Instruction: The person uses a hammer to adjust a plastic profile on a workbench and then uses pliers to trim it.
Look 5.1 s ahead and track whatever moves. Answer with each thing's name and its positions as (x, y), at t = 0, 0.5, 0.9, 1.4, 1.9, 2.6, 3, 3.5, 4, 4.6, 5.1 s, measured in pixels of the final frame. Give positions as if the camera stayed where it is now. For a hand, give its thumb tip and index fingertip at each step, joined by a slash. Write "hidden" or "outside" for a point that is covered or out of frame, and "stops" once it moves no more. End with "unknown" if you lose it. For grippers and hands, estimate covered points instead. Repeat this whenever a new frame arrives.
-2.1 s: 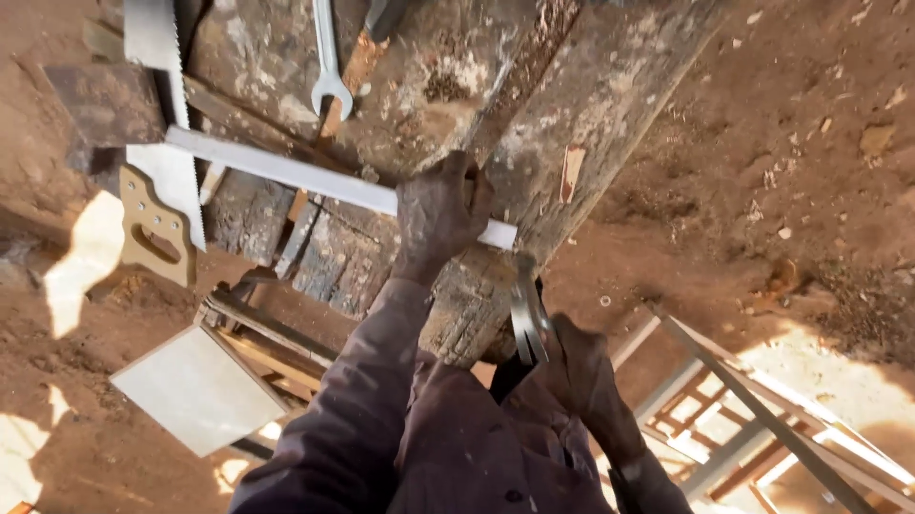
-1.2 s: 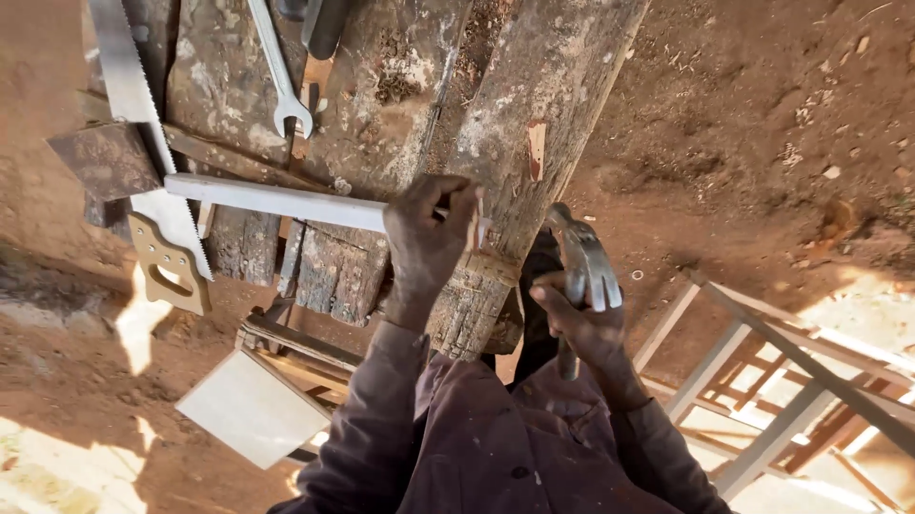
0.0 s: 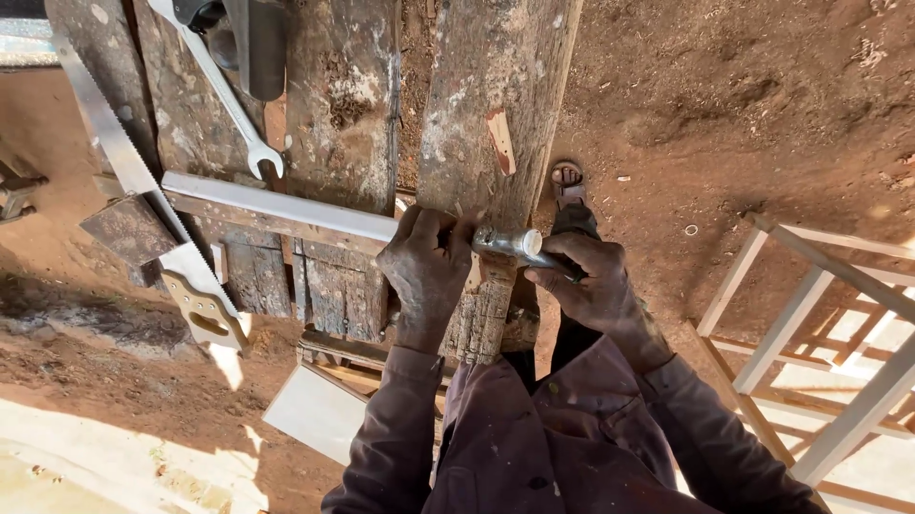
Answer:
claw hammer with green grip: (543, 258) (536, 273) (536, 291) (527, 296) (526, 293) (519, 297) (525, 299) (535, 283) (536, 285) (549, 280) (522, 278)
long white plastic profile: (317, 216) (318, 218) (315, 221) (319, 220) (321, 217) (318, 216) (307, 219) (310, 235) (309, 237) (284, 264) (272, 259)
left hand: (473, 208)/(454, 232) (477, 220)/(449, 244) (475, 222)/(447, 246) (472, 226)/(444, 247) (470, 222)/(448, 245) (457, 216)/(442, 249) (466, 225)/(439, 253) (451, 199)/(456, 236) (467, 269)/(466, 250) (468, 276)/(461, 269) (454, 271)/(453, 264)
right hand: (529, 265)/(533, 252) (518, 281)/(528, 278) (515, 290)/(528, 286) (508, 298)/(518, 295) (519, 298)/(522, 297) (503, 309)/(523, 303) (511, 310)/(540, 312) (524, 287)/(551, 300) (529, 284)/(547, 303) (518, 282)/(542, 300) (491, 284)/(506, 309)

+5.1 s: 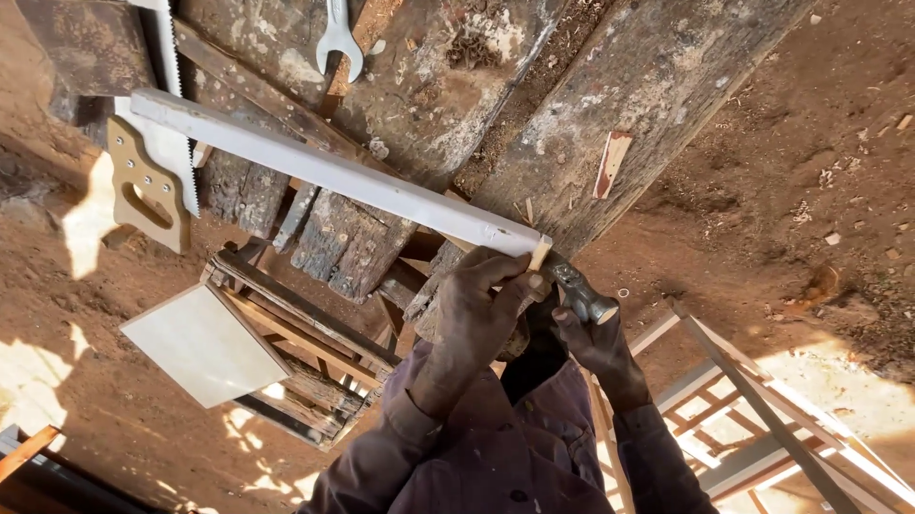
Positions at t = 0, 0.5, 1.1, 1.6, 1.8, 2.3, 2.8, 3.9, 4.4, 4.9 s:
claw hammer with green grip: (583, 303) (580, 299) (582, 300) (581, 307) (574, 308) (571, 314) (567, 312) (581, 305) (565, 294) (558, 309)
long white plastic profile: (337, 174) (337, 174) (325, 169) (341, 142) (351, 120) stops
small pale wood block: (540, 254) (529, 263) (528, 249) (527, 238) (526, 234) (468, 34) outside stops
small reddish wood offcut: (612, 164) (612, 164) (612, 164) (612, 164) (612, 164) (612, 164) (590, 174) (533, 241) (524, 235) (525, 248)
left hand: (535, 272)/(532, 263) (519, 271)/(523, 266) (540, 218)/(519, 267) (541, 213)/(531, 263) (520, 203)/(516, 254) (435, 51)/(368, 48) (598, 184)/(579, 180) (517, 262)/(527, 250) (510, 253)/(511, 246) (508, 263)/(507, 255)
right hand: (550, 296)/(550, 325) (544, 295)/(546, 305) (556, 302)/(565, 308) (570, 312)/(588, 329) (573, 314)/(589, 327) (565, 314)/(580, 333) (561, 313)/(581, 329) (573, 315)/(586, 331) (572, 306)/(598, 352) (560, 309)/(580, 337)

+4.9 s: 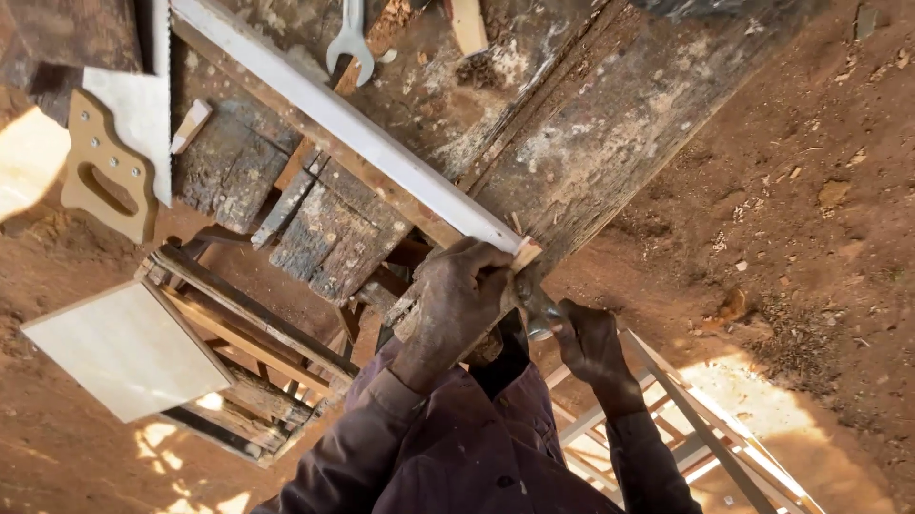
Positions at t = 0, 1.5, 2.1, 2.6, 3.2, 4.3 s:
claw hammer with green grip: (549, 314) (558, 302) (548, 294) (563, 330) (574, 330) (571, 331)
long white plastic profile: (343, 121) (355, 135) (360, 134) stops
small reddish wood offcut: (525, 257) (476, 127) (480, 124) (475, 124) (473, 124) (469, 120)
left hand: (510, 270)/(510, 262) (467, 156)/(461, 129) (471, 155)/(464, 124) (469, 154)/(459, 129) (468, 148)/(457, 120) (468, 137)/(457, 115)
right hand: (554, 314)/(565, 341) (552, 285)/(564, 304) (538, 279)/(549, 291) (541, 367)/(531, 364) (556, 356)/(556, 365) (550, 360)/(549, 369)

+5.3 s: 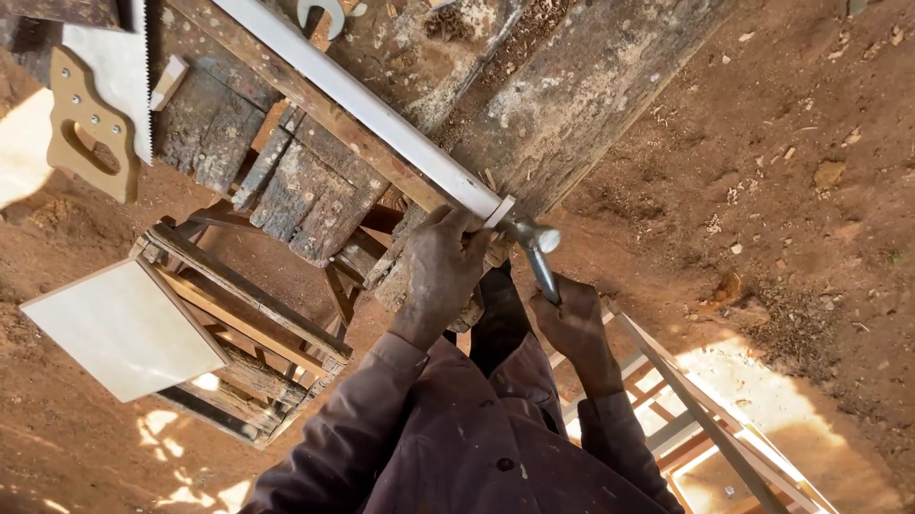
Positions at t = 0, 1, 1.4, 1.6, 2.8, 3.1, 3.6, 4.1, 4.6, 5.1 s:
claw hammer with green grip: (543, 276) (555, 276) (548, 282) (539, 285) (581, 407) (552, 413) (516, 384) (553, 370) (558, 367) (554, 276)
long white plastic profile: (357, 100) (369, 111) (382, 113) (385, 113) (354, 122) (333, 103) (333, 103) (333, 103) (333, 103) (346, 90)
small reddish wood offcut: (499, 213) (475, 233) (475, 233) (475, 233) (475, 233) (475, 233) (475, 233) (475, 233) (454, 185) (478, 99)
left hand: (489, 233)/(479, 235) (488, 114)/(473, 133) (495, 114)/(476, 131) (498, 114)/(479, 129) (442, 160)/(452, 180) (480, 323)/(500, 301) (431, 323)/(442, 318) (430, 263)/(438, 270) (438, 209)/(440, 200) (468, 135)/(446, 124)
right hand: (542, 297)/(536, 303) (556, 299)/(575, 310) (520, 306)/(566, 309) (499, 292)/(548, 307) (566, 425)/(552, 427) (543, 434)/(521, 438) (499, 395)/(488, 406) (533, 371)/(524, 373) (539, 370)/(531, 369) (518, 262)/(522, 267)

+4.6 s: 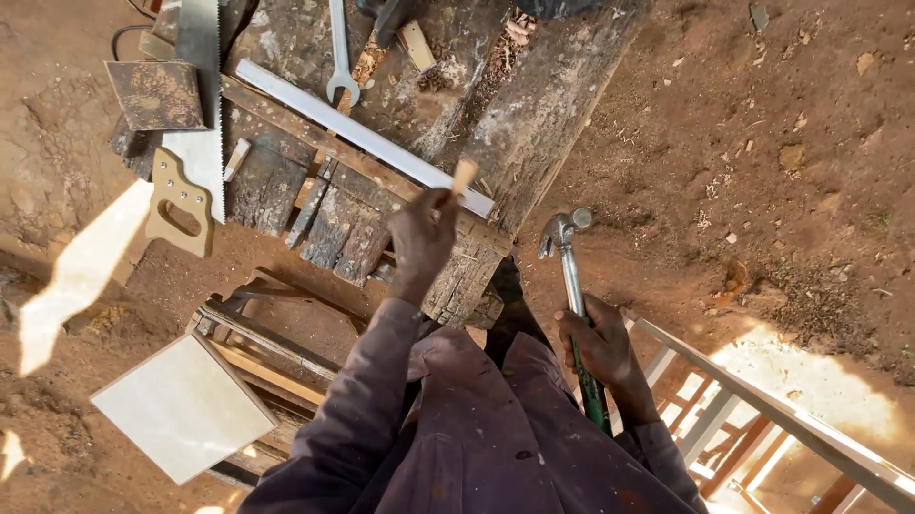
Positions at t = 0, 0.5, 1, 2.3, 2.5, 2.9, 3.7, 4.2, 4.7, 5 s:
claw hammer with green grip: (576, 307) (554, 231) (527, 208) (535, 213) (585, 227) (564, 228) (559, 220) (553, 209) (538, 201) (546, 198)
long white plastic profile: (365, 138) (369, 135) (378, 125) (383, 122) (384, 122) (375, 126) (371, 124) (375, 123) stops
small reddish wood offcut: (462, 178) (468, 122) (478, 99) stops
left hand: (453, 197)/(453, 192) (466, 149)/(447, 145) (475, 119)/(463, 121) (479, 112)/(468, 115) (478, 111)/(468, 117) (475, 115)/(464, 118) (475, 112)/(464, 112) (477, 110)/(467, 110) stops
right hand: (560, 311)/(555, 317) (523, 225)/(527, 230) (507, 205)/(509, 207) (520, 216)/(518, 215) (570, 209)/(567, 235) (562, 220)/(550, 251) (558, 219)/(573, 244) (551, 193)/(547, 239) (538, 208)/(558, 240) (547, 207)/(567, 233)

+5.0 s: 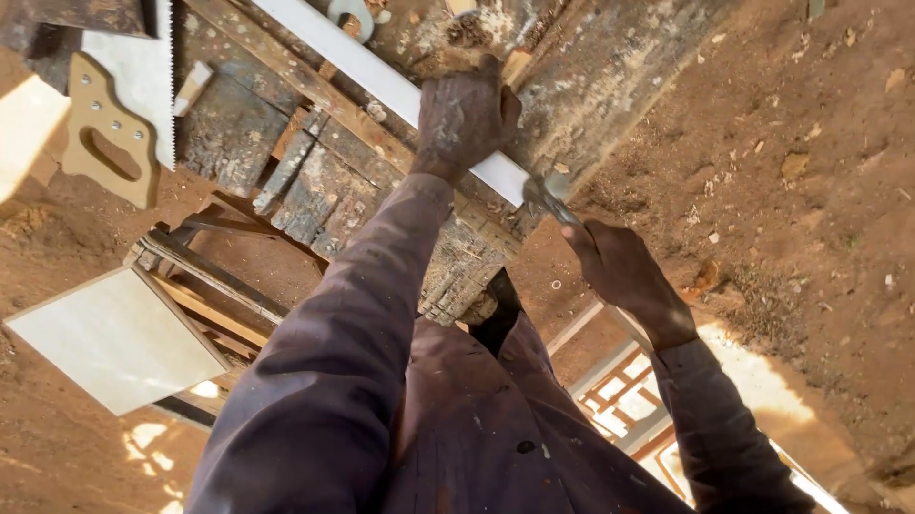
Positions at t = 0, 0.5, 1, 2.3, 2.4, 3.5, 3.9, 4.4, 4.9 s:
claw hammer with green grip: (569, 220) (571, 227) (571, 236) (569, 228) (568, 221) (556, 219) (550, 226) (551, 206) (550, 198)
long white plastic profile: (383, 83) (393, 96) (393, 96) (409, 105) (410, 99) (368, 74) (404, 91) (418, 96) (424, 99)
small reddish wood offcut: (515, 69) (520, 181) (518, 203) stops
left hand: (509, 91)/(495, 81) (503, 205)/(494, 214) (505, 208)/(504, 238) (498, 90)/(494, 78) (504, 89)/(493, 91) (492, 108)/(491, 111) (504, 99)/(506, 95) (514, 90)/(508, 87) (512, 89)/(509, 84)
right hand: (569, 232)/(584, 263) (577, 231)/(566, 266) (575, 235)/(572, 249) (564, 229)/(586, 258) (563, 229)/(585, 261) (537, 209)/(587, 262) (529, 203)/(564, 282) (526, 193)/(568, 241) (525, 183)/(566, 234)

